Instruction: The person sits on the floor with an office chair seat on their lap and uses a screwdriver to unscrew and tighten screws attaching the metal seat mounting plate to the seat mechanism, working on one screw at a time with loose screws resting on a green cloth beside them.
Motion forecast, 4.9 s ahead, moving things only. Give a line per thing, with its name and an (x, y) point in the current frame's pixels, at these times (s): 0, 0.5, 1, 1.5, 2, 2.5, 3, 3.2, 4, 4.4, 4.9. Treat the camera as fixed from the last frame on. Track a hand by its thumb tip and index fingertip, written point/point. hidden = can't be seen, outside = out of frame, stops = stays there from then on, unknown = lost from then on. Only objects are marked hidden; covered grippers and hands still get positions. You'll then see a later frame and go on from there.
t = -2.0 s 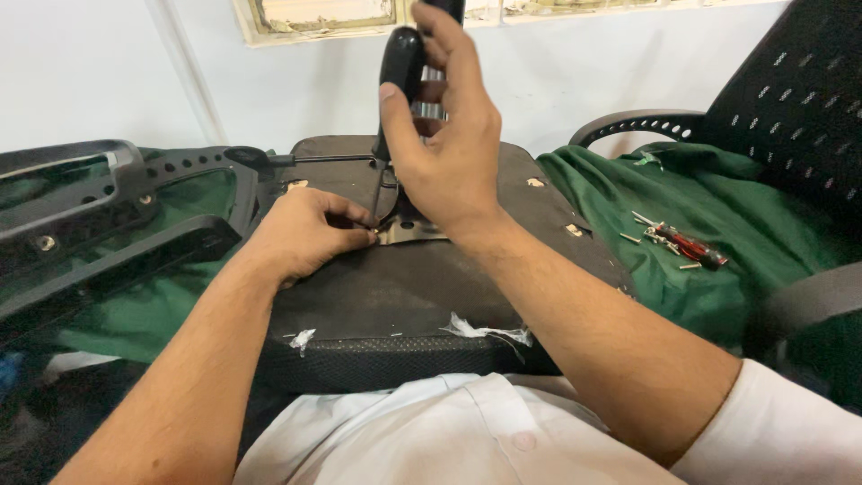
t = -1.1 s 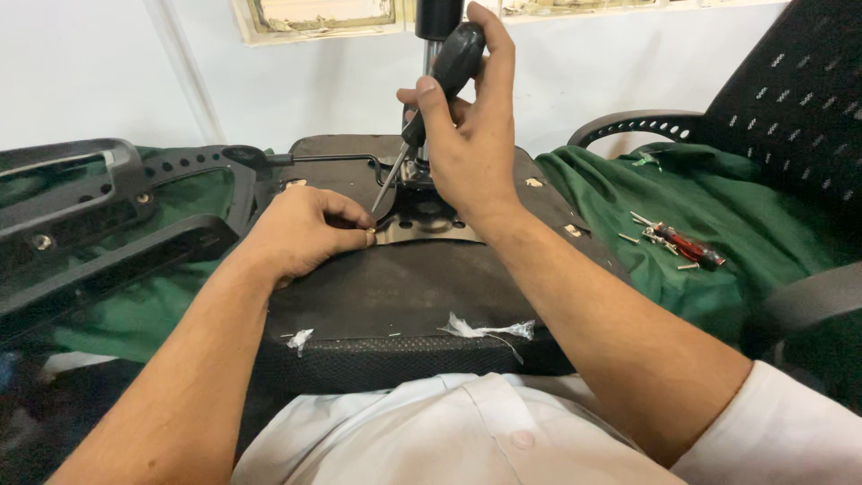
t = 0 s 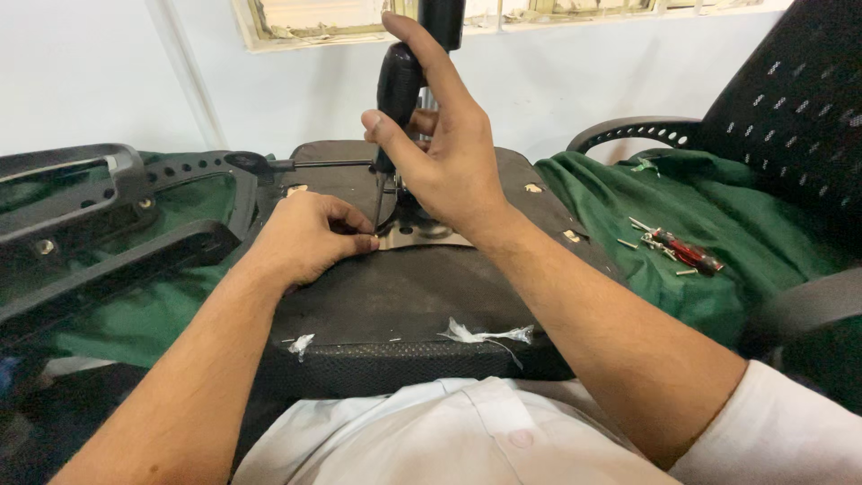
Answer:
black-handled screwdriver: (392, 119) (389, 115) (388, 115) (394, 114) (378, 116) (383, 113) (386, 111) (379, 111) (397, 116) (408, 129) (456, 118)
left hand: (373, 248)/(365, 236) (365, 245)/(364, 223) (358, 245)/(367, 229) (362, 245)/(364, 231) (368, 238)/(367, 228) (351, 243)/(362, 222) (354, 244)/(365, 225) (355, 242)/(363, 226) (356, 244)/(362, 225) (356, 245)/(360, 225) (371, 245)/(367, 236)
right hand: (367, 117)/(392, 27) (376, 112)/(412, 15) (385, 103)/(411, 23) (391, 94)/(414, 22) (361, 98)/(386, 28) (370, 91)/(386, 21) (384, 94)/(392, 22) (359, 92)/(378, 28) (378, 97)/(411, 32) (412, 102)/(434, 49) (449, 103)/(486, 45)

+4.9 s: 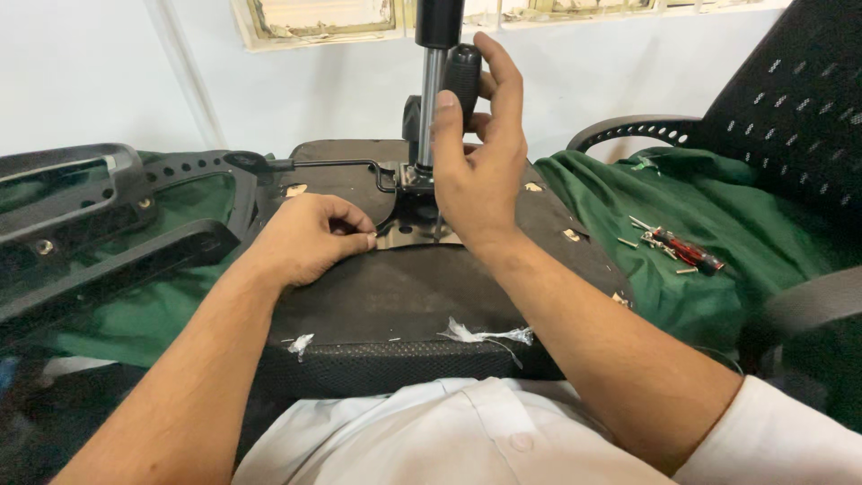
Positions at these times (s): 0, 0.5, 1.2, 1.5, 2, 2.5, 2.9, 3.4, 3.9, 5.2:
black-handled screwdriver: (454, 119) (470, 117) (418, 115) (414, 114) (388, 114) (385, 119) (378, 122) (398, 122) (390, 119) (382, 119)
right hand: (447, 104)/(483, 46) (465, 104)/(503, 73) (405, 114)/(453, 54) (402, 119)/(448, 52) (372, 102)/(400, 31) (374, 84)/(390, 36) (359, 85)/(373, 40) (386, 81)/(404, 39) (369, 92)/(394, 27) (338, 88)/(376, 34)

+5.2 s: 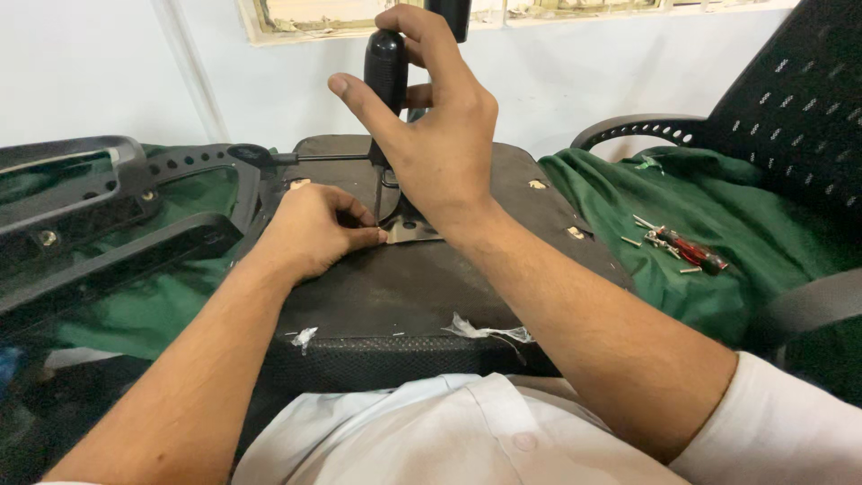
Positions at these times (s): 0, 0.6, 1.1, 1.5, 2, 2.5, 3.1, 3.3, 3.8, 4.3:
black-handled screwdriver: (382, 110) (387, 112) (407, 100) (395, 105) (387, 105) (381, 107) (393, 119) (398, 115) (444, 135) (478, 141)
right hand: (338, 79)/(377, 23) (366, 89)/(422, 1) (388, 80)/(425, 8) (381, 86)/(409, 5) (370, 86)/(394, 2) (362, 72)/(374, 2) (361, 97)/(375, 46) (370, 89)/(395, 41) (409, 136)/(412, 129) (455, 124)/(452, 129)

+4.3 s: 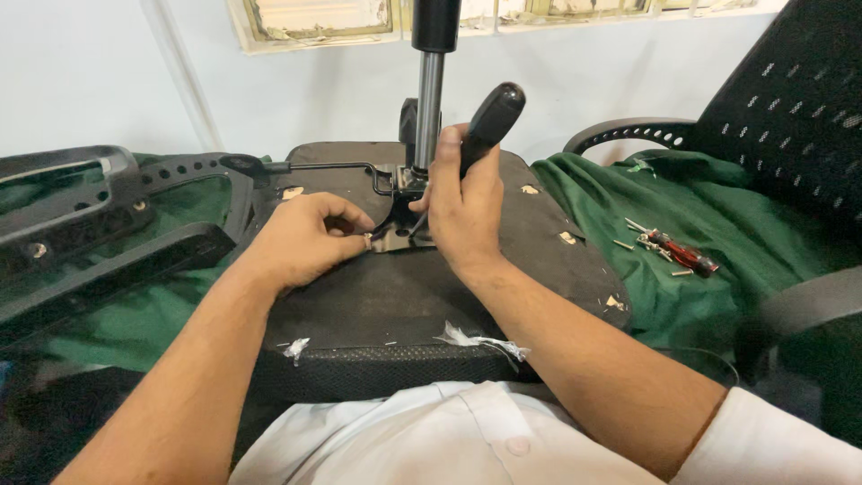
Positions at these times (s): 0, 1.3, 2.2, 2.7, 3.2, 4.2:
black-handled screwdriver: (470, 148) (433, 135) (395, 118) (370, 117) (384, 123) (369, 124)
right hand: (447, 132)/(444, 137) (429, 149)/(495, 78) (385, 132)/(436, 56) (367, 114)/(380, 37) (381, 106)/(390, 40) (357, 108)/(371, 47)

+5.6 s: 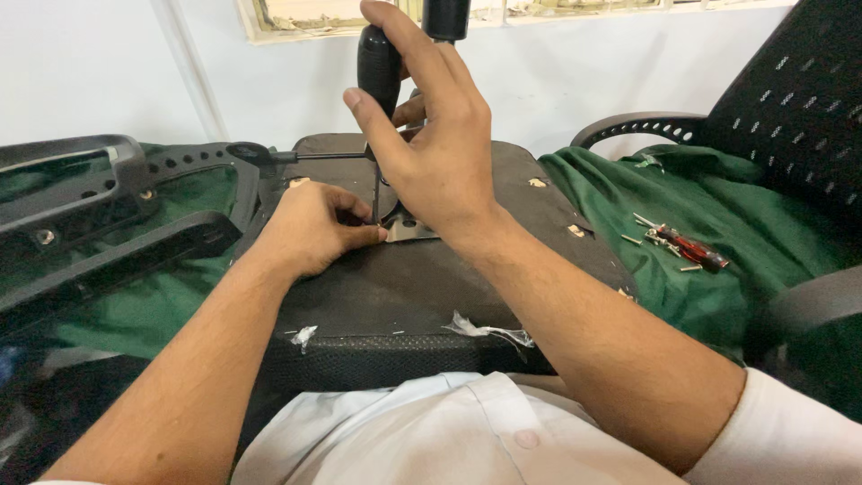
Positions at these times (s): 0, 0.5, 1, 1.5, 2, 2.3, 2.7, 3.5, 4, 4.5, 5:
black-handled screwdriver: (377, 104) (379, 101) (374, 97) (369, 101) (378, 103) (379, 105) (392, 96) (415, 103) (412, 99) (414, 88) (403, 99)
right hand: (355, 90)/(369, 8) (359, 98)/(388, 15) (349, 89)/(372, 13) (349, 91)/(366, 19) (350, 90)/(364, 13) (372, 93)/(376, 9) (381, 91)/(404, 8) (408, 100)/(435, 13) (398, 85)/(427, 3) (417, 84)/(455, 3) (409, 98)/(425, 12)

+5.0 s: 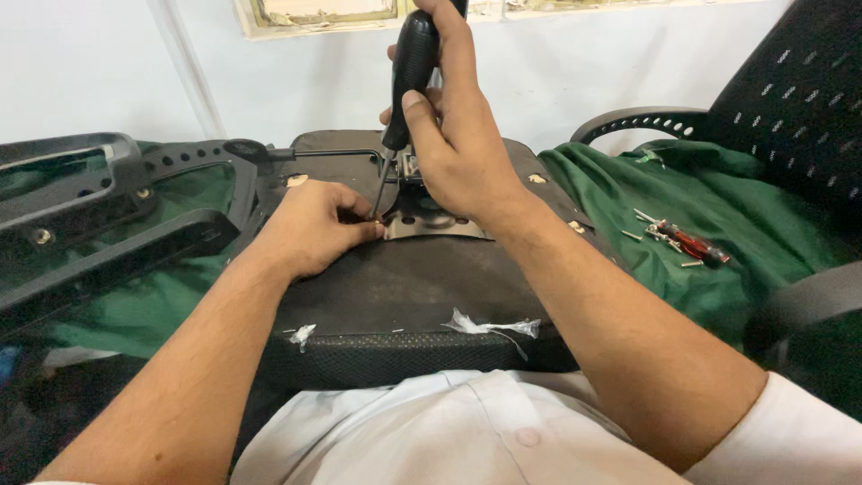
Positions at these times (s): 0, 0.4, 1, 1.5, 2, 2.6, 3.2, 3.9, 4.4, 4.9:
black-handled screwdriver: (405, 94) (400, 108) (407, 100) (389, 101) (389, 96) (385, 95) (385, 102) (371, 105) (420, 70) (411, 91)
right hand: (411, 93)/(427, 6) (396, 108)/(403, 29) (406, 98)/(418, 10) (370, 101)/(384, 21) (381, 88)/(405, 7) (375, 76)/outside (373, 91)/(379, 22) (347, 91)/(360, 21) (409, 85)/outside (397, 106)/(449, 5)

